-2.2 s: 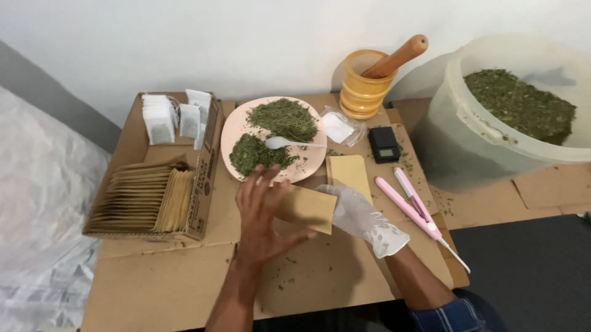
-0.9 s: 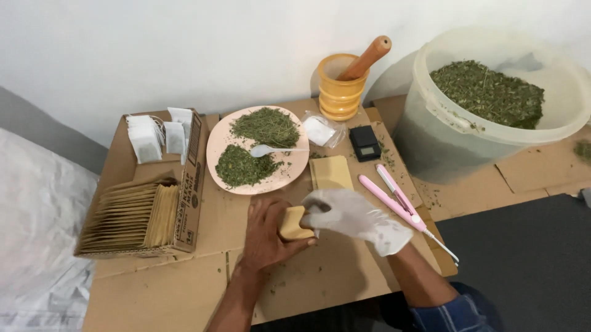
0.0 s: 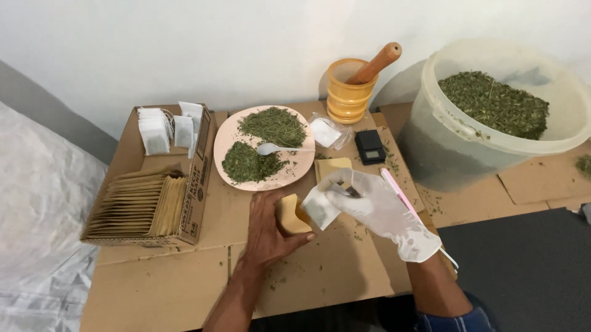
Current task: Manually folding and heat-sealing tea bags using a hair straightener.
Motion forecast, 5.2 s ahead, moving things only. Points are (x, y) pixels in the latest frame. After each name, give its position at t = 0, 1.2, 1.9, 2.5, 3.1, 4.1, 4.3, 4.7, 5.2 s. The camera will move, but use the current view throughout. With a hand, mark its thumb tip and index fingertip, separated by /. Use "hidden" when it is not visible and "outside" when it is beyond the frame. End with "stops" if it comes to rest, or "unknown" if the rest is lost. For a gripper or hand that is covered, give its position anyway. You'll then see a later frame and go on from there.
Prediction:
brown kraft paper pouch: (293, 216) (282, 203) (285, 203) (285, 205) (285, 209) (282, 210) (281, 209) (283, 209) (286, 207)
white filled tea bag: (319, 208) (297, 190) (297, 190) (294, 196) hidden hidden hidden hidden hidden
left hand: (313, 238)/(287, 196) (310, 216)/(272, 187) (306, 212)/(271, 181) (303, 209)/(277, 185) (300, 209)/(279, 191) (290, 204)/(277, 197) (292, 207)/(276, 199) stops
right hand: (327, 194)/(320, 184) (296, 192)/(304, 161) (298, 193)/(304, 188) (296, 201)/(299, 193) (290, 208)/(290, 199) (272, 226)/(286, 224) (273, 223)/(278, 217) (267, 221)/(269, 206) (268, 220)/(269, 220)

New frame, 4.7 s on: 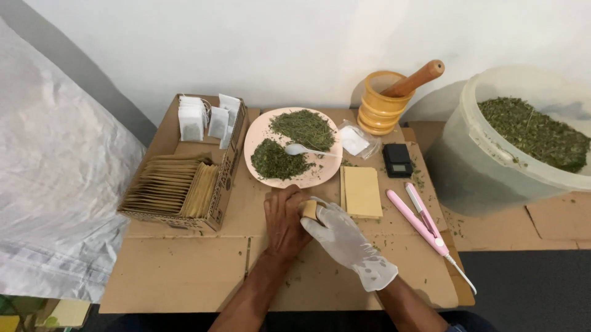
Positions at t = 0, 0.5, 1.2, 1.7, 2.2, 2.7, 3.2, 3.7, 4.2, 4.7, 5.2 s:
brown kraft paper pouch: (309, 209) (312, 208) (324, 195) (315, 201) (321, 221) (318, 225) (323, 230) (323, 215) (312, 209) (339, 224) (333, 236)
left hand: (318, 212)/(306, 198) (315, 213)/(306, 197) (290, 192)/(304, 203) (305, 200)/(309, 201) (322, 217)/(314, 230) (319, 226)/(318, 232) (319, 229)/(320, 241) (316, 211)/(324, 223) (314, 217)/(317, 218) (317, 222)/(333, 210) (326, 211)/(329, 209)
right hand: (294, 218)/(296, 205) (296, 218)/(295, 217) (333, 206)/(330, 200) (312, 215)/(314, 199) (311, 234)/(306, 222) (307, 248)/(297, 228) (310, 259)/(298, 233) (332, 230)/(329, 220) (344, 217)/(358, 192) (349, 216)/(357, 208) (341, 217)/(340, 204)

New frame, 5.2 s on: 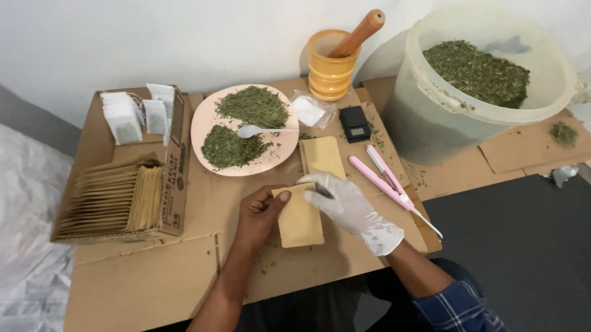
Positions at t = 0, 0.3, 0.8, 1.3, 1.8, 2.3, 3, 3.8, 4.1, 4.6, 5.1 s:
brown kraft paper pouch: (298, 216) (298, 219) (297, 223) (292, 225) (299, 229) (290, 225) (286, 218) (283, 215) (285, 222) (298, 203) (279, 184)
left hand: (287, 193)/(290, 189) (280, 192)/(285, 187) (275, 199)/(279, 188) (270, 201)/(276, 198) (288, 207)/(295, 206) (275, 200)/(283, 177) (283, 197)/(286, 191) (274, 197)/(275, 189) (277, 194)/(279, 189) (298, 213)/(300, 200) (279, 192)/(276, 178)
right hand: (303, 195)/(301, 181) (304, 192)/(295, 183) (305, 193)/(296, 184) (303, 198)/(294, 190) (301, 207)/(301, 199) (298, 202)/(297, 194) (294, 201)/(295, 196) (291, 206)/(294, 184) (296, 202)/(296, 191) (311, 187)/(312, 180) (376, 208)/(399, 179)

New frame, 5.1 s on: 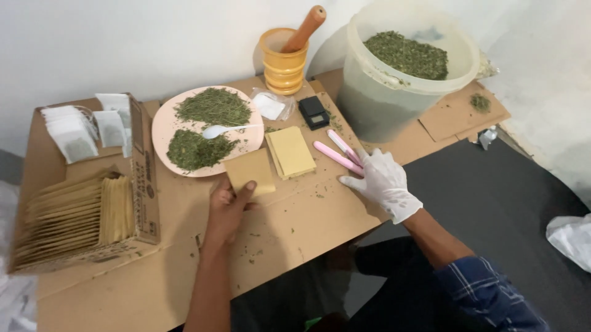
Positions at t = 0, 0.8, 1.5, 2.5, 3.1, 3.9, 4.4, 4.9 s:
brown kraft paper pouch: (250, 173) (270, 185) (275, 191) (274, 189) (274, 195) (260, 199) (249, 196) (247, 194)
pink hair straightener: (344, 155) (324, 160) (296, 173) (293, 169) (289, 172) (272, 172) (260, 169) (257, 169)
left hand: (252, 180)/(247, 169) (273, 200)/(273, 185) (277, 202)/(278, 187) (276, 201)/(277, 186) (271, 190)/(273, 173) (253, 183)/(247, 163) (243, 177)/(237, 160) (242, 181)/(236, 163)
right hand: (342, 183)/(358, 154) (327, 180)/(328, 145) (295, 189)/(291, 158) (297, 184)/(293, 161) (295, 186)/(291, 166) (277, 184)/(269, 166) (264, 178)/(257, 160) (257, 179)/(253, 160)

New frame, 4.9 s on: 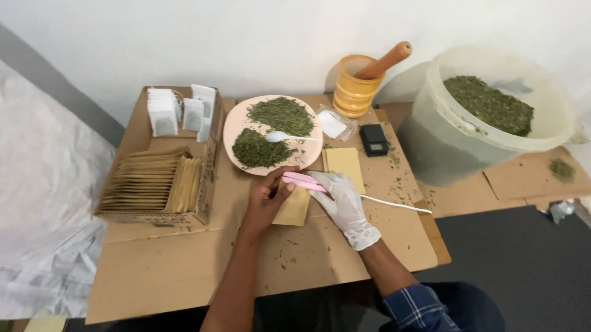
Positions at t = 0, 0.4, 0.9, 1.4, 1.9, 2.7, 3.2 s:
brown kraft paper pouch: (294, 204) (289, 210) (286, 213) (283, 214) (281, 213) stops
pink hair straightener: (307, 183) (304, 186) (300, 190) (300, 190) (298, 190) (293, 184) (289, 184)
left hand: (292, 191)/(290, 172) (291, 190)/(291, 171) (288, 193)/(288, 174) (285, 193)/(286, 175) (283, 190)/(285, 173) (278, 185)/(280, 170) (276, 185)/(278, 170)
right hand: (306, 192)/(306, 173) (306, 197)/(305, 178) (305, 198)/(304, 181) (304, 199)/(302, 180) (303, 199)/(301, 180) (295, 194)/(294, 177) (294, 194)/(293, 179)

